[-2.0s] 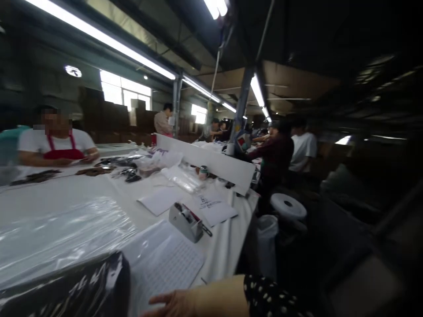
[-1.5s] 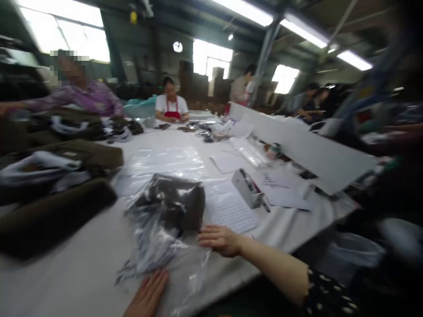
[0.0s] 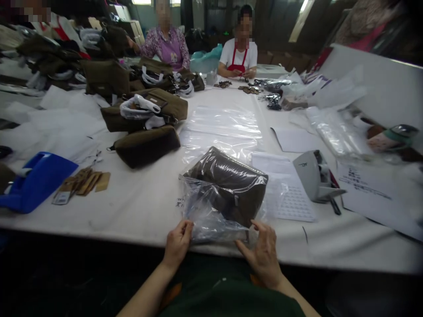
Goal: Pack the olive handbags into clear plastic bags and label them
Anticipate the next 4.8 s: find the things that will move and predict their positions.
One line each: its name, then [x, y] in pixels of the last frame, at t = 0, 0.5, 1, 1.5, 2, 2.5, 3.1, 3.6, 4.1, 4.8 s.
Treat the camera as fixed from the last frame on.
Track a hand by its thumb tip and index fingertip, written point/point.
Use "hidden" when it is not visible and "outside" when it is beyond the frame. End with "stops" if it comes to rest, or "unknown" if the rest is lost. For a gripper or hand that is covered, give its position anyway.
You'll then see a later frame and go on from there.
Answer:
olive handbag in clear plastic bag: [223, 195] [223, 199] [222, 195] [223, 200] [221, 205] [222, 203] [219, 200] [216, 197] [213, 195] [222, 202]
left hand: [192, 223]/[193, 230] [195, 241]/[198, 242] [183, 234]/[187, 237] [182, 227]/[185, 236] [179, 236]/[182, 238] [205, 226]/[207, 209] [210, 219]/[212, 203] unknown
right hand: [241, 237]/[252, 222] [257, 245]/[256, 231] [250, 231]/[245, 231] [232, 224]/[237, 222] [211, 206]/[213, 206] [206, 195]/[208, 196] [266, 179]/[263, 170] [340, 176]/[342, 171] [344, 199]/[358, 208] [208, 197]/[210, 189]

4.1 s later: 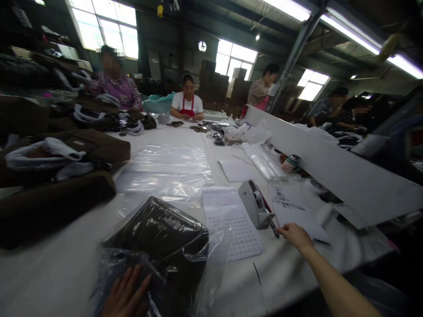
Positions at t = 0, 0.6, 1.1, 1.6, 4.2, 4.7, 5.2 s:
olive handbag in clear plastic bag: [159, 255] [153, 275] [122, 292] [155, 233] hidden hidden hidden
olive handbag with white-wrapped handles: [63, 157] [63, 157] [63, 157] [63, 157] [79, 157] [88, 150] [143, 224]
left hand: [142, 296]/[149, 274] [143, 311]/[147, 283] outside/[76, 312] [61, 297]/[85, 285] [9, 167]/[26, 158] [65, 118]/[61, 115] [123, 145]/[125, 152]
right hand: [277, 228]/[287, 234] [142, 268]/[146, 255] [155, 267]/[149, 253] [175, 256]/[168, 253] unknown

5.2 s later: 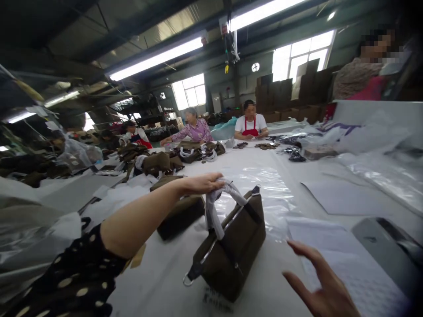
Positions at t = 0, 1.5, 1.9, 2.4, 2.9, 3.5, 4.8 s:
olive handbag with white-wrapped handles: [231, 247] outside outside [192, 260] outside outside [226, 294]
left hand: [226, 183]/[224, 187] [237, 238]/[241, 222] [214, 236]/[232, 230] [174, 197]/[174, 188] [189, 213]/[191, 205] [220, 243]/[226, 234] [209, 301]/[215, 302]
right hand: [287, 273]/[291, 245] [266, 286]/[268, 251] outside/[277, 290] unknown

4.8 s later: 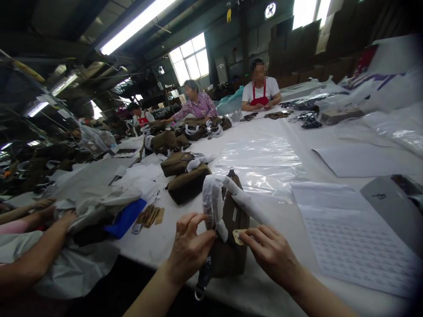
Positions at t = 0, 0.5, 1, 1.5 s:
olive handbag with white-wrapped handles: [226, 231] [229, 232] [219, 243] [236, 225]
left hand: [212, 235]/[217, 236] [207, 235]/[206, 221] [215, 193]/[218, 198] [226, 194]/[217, 180]
right hand: [250, 241]/[240, 237] [273, 266]/[264, 254] [220, 189]/[209, 186] [239, 178]/[225, 168]

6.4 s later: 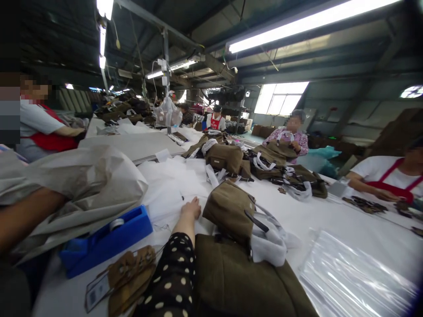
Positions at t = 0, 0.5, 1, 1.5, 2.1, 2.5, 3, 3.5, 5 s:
left hand: [202, 207]/[200, 201] [188, 197]/[188, 195] unknown

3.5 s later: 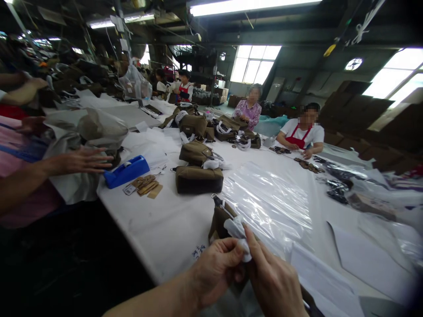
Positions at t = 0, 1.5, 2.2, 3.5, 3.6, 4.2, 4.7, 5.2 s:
olive handbag with white-wrapped handles: [238, 242] [251, 255] [239, 258] [247, 311] [246, 287] [240, 276] [238, 263] [243, 251]
white serrated handle tie: [243, 247] [274, 230] [261, 232] outside outside hidden hidden hidden
left hand: [246, 247]/[248, 257] [261, 246]/[267, 224] [257, 236]/[253, 232] [224, 259]/[216, 236] [226, 251]/[221, 230] [222, 253]/[222, 234] [239, 265]/[245, 241] [238, 204]/[238, 205]
right hand: [251, 255]/[251, 228] [275, 237]/[273, 238] [265, 241]/[275, 233] unknown

